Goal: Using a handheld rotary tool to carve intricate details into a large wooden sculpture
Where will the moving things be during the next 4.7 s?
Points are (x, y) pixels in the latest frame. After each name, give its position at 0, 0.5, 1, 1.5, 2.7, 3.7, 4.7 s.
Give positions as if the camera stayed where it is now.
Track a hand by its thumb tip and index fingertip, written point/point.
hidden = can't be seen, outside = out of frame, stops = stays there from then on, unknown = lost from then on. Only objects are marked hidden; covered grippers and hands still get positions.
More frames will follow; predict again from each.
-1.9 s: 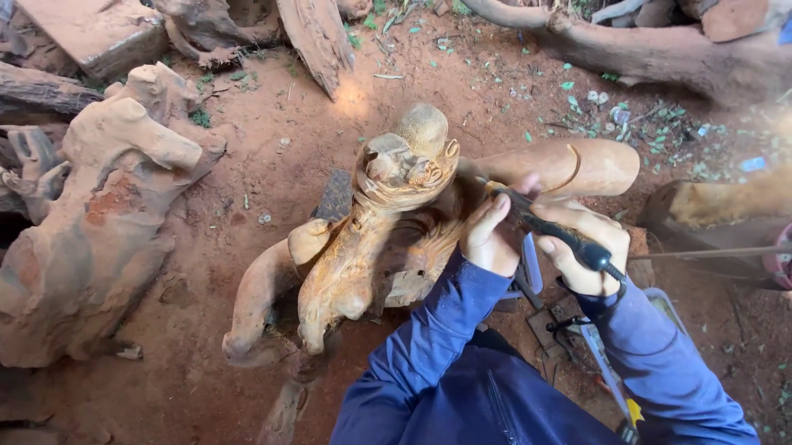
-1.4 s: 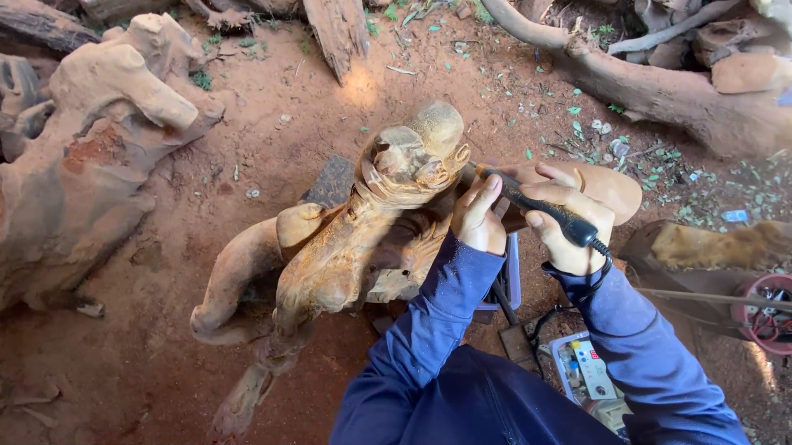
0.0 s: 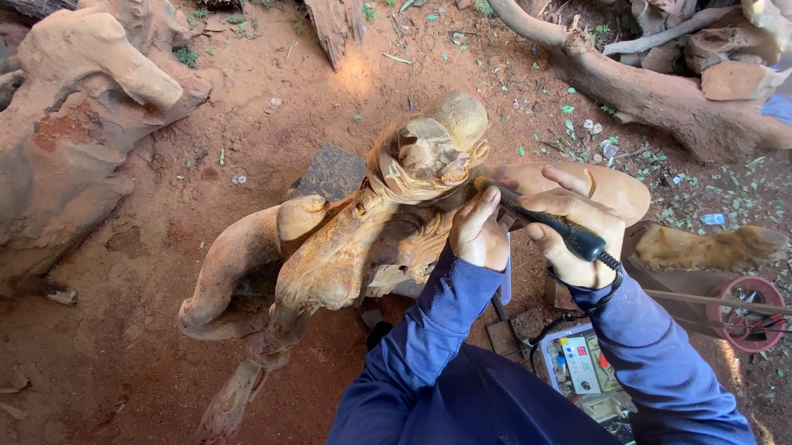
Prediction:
black handheld rotary carving tool: (552, 222) (564, 242) (560, 221) (555, 213) (551, 224) stops
left hand: (497, 188)/(502, 173) (510, 205)/(516, 192) (513, 181)/(516, 171) (516, 176)/(515, 173) (499, 186)/(504, 185) (495, 191)/(500, 185) (491, 193)/(497, 186)
right hand: (531, 228)/(529, 212) (551, 254)/(542, 227) (536, 216)/(532, 190) (525, 207)/(523, 183) (522, 216)/(515, 196) (518, 220)/(511, 200) (518, 221)/(508, 202)

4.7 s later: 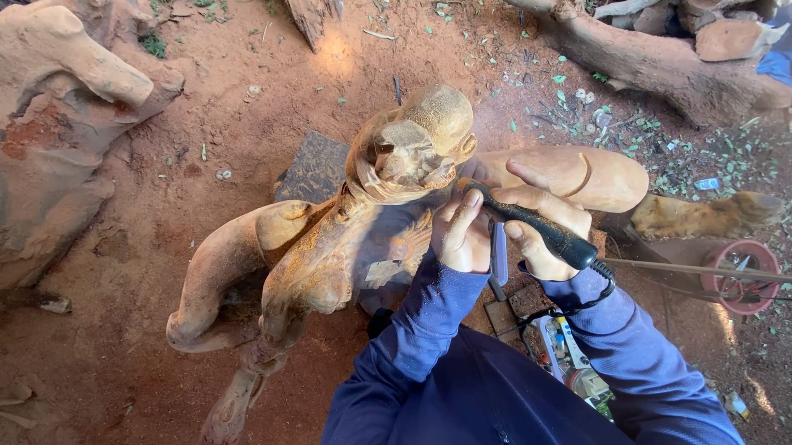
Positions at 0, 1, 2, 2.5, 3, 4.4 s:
black handheld rotary carving tool: (540, 225) (542, 221) (536, 227) (533, 234) (528, 238) (505, 243)
left hand: (480, 192)/(486, 183) (481, 186)/(490, 188) (473, 192)/(477, 170) (468, 198)/(468, 168) (468, 204)/(466, 173) (441, 206)/(458, 181)
right hand: (510, 225)/(499, 202) (502, 213)/(501, 195) (499, 220)/(495, 202) (495, 231)/(491, 214) (491, 239)/(486, 221) (467, 244)/(461, 219)

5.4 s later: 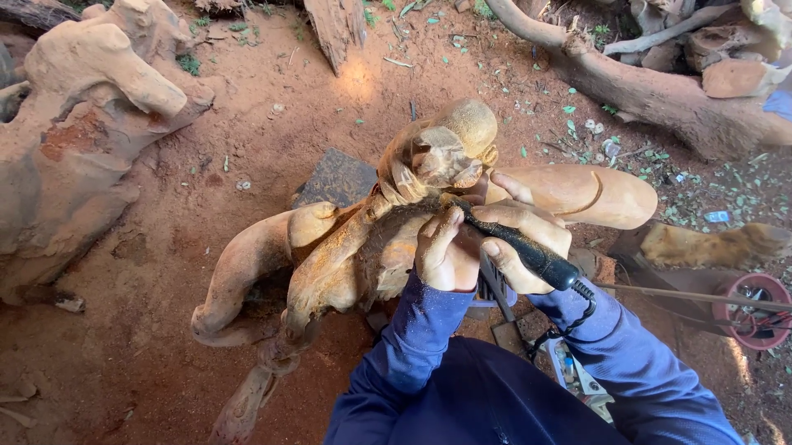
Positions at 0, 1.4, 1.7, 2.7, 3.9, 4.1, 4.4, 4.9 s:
left hand: (455, 207)/(467, 193) (471, 203)/(480, 191) (458, 209)/(472, 194) (472, 199)/(479, 187) (450, 197)/(464, 187) stops
right hand: (484, 241)/(476, 217) (484, 234)/(478, 214) (485, 231)/(478, 216) (487, 232)/(480, 214) (470, 227)/(466, 207) (476, 227)/(471, 209) stops

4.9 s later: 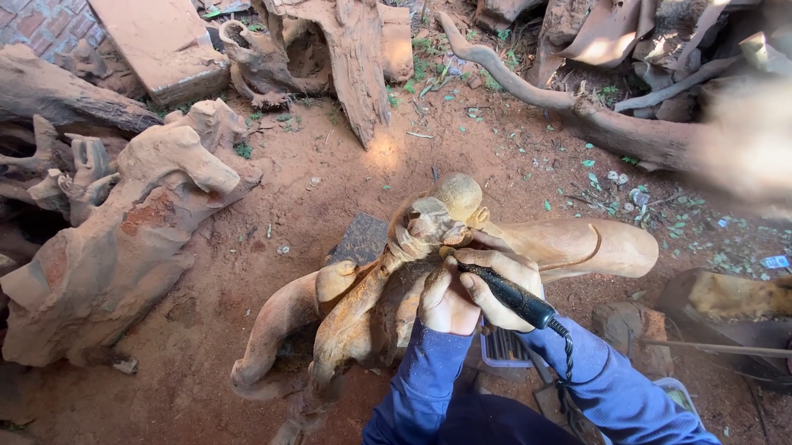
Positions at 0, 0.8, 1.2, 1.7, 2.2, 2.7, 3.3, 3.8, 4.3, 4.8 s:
black handheld rotary carving tool: (502, 288) (502, 286) (503, 293) (500, 300) (498, 304) (500, 307) (498, 303) (506, 302) (549, 328) (523, 297)
left hand: (449, 252)/(450, 240) (457, 249)/(459, 240) (452, 255)/(453, 247) (449, 259)/(449, 250) (446, 260)/(453, 243) (449, 267)/(445, 250) (445, 260)/(443, 245) (450, 264)/(452, 252) (495, 292)/(511, 284) (464, 262)/(483, 254)
right hand: (467, 275)/(460, 260) (468, 272)/(462, 258) (469, 280)/(461, 264) (466, 283)/(459, 267) (462, 287)/(454, 267) (462, 289)/(454, 271) (459, 282)/(449, 263) (472, 290)/(461, 268) (535, 336)/(516, 294) (488, 290)/(479, 273)

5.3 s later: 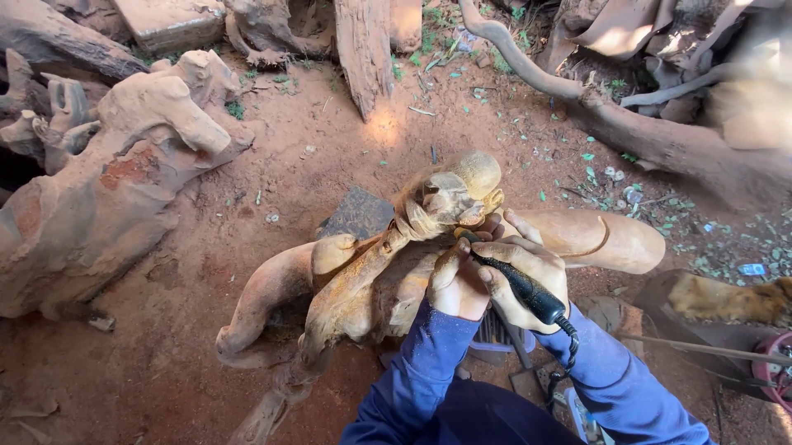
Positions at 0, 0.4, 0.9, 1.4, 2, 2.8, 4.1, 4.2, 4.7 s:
black handheld rotary carving tool: (519, 283) (510, 281) (512, 282) (513, 286) (514, 289) (512, 291) (507, 346) (502, 346) (494, 370)
left hand: (465, 240)/(482, 234) (457, 236)/(474, 231) (456, 244)/(464, 241) (455, 244)/(472, 236) (455, 244)/(473, 237) (455, 245)/(475, 239) (490, 297)/(507, 301) (490, 298)/(506, 303) (488, 328)/(501, 333)
right hand: (481, 270)/(475, 254) (470, 267)/(466, 252) (475, 274)/(465, 254) (477, 277)/(466, 256) (479, 282)/(463, 261) (479, 283)/(466, 262) (491, 363)/(505, 324) (506, 381)/(509, 342) (553, 436)/outside

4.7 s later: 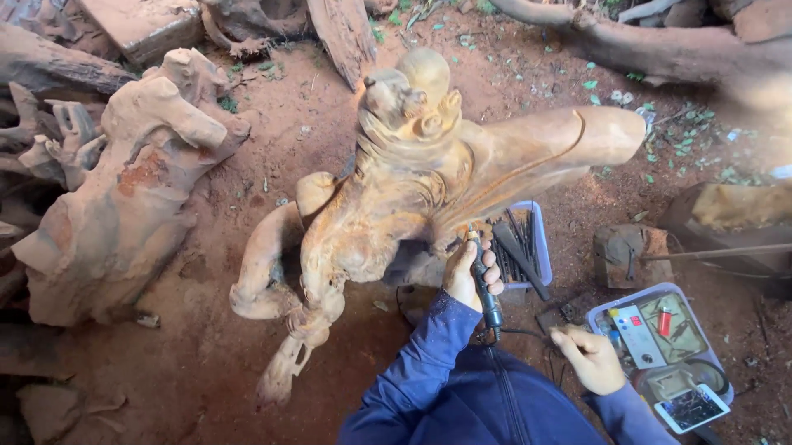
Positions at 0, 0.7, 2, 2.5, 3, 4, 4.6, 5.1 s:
black handheld rotary carving tool: (483, 282) (475, 337) (498, 291) (498, 282) (468, 274) (364, 199) (362, 201) (368, 207)
left hand: (471, 243)/(486, 247) (467, 295)/(478, 297) (363, 398)/(362, 386) unknown
right hand: (553, 340)/(559, 357) outside (494, 321)/(510, 274) (496, 304)/(510, 266) (465, 296)/(479, 258) (373, 228)/(392, 190) (365, 229)/(382, 191) (371, 231)/(384, 192)

